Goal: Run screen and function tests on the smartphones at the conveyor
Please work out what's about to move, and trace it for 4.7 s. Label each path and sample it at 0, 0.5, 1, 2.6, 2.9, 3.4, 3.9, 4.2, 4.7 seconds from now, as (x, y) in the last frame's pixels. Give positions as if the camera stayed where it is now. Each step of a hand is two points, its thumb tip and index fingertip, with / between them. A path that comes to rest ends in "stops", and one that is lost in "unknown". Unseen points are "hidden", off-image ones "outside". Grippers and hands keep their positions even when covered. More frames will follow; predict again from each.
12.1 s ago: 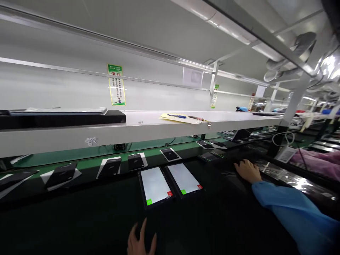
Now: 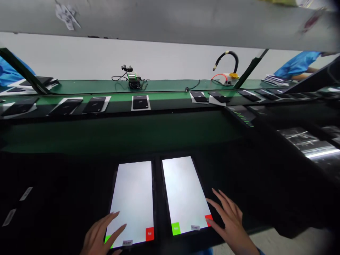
black tablet with test screen: (133, 202) (133, 202) (133, 202) (126, 190) (136, 181) stops
black tablet with test screen: (185, 194) (185, 194) (185, 194) (186, 176) (183, 175) stops
clear protective screen film: hidden hidden hidden hidden hidden (183, 175) (183, 175) (183, 176) (183, 156)
right hand: (208, 215)/(206, 199) (205, 203)/(204, 191) (204, 200)/(203, 190) (211, 175)/(203, 174) (206, 192)/(209, 178) (187, 210)/(190, 204) (187, 208)/(188, 208) (187, 208)/(188, 208) (198, 152)/(199, 150)

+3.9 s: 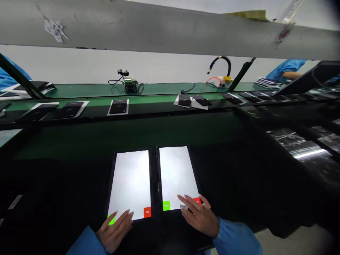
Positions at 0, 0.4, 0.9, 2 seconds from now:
clear protective screen film: (131, 186) (131, 187) hidden (133, 142)
clear protective screen film: (178, 177) (178, 178) (177, 159) (177, 144)
right hand: (182, 211)/(182, 210) (182, 210)/(183, 211) (191, 154)/(192, 152) (196, 135)/(198, 135)

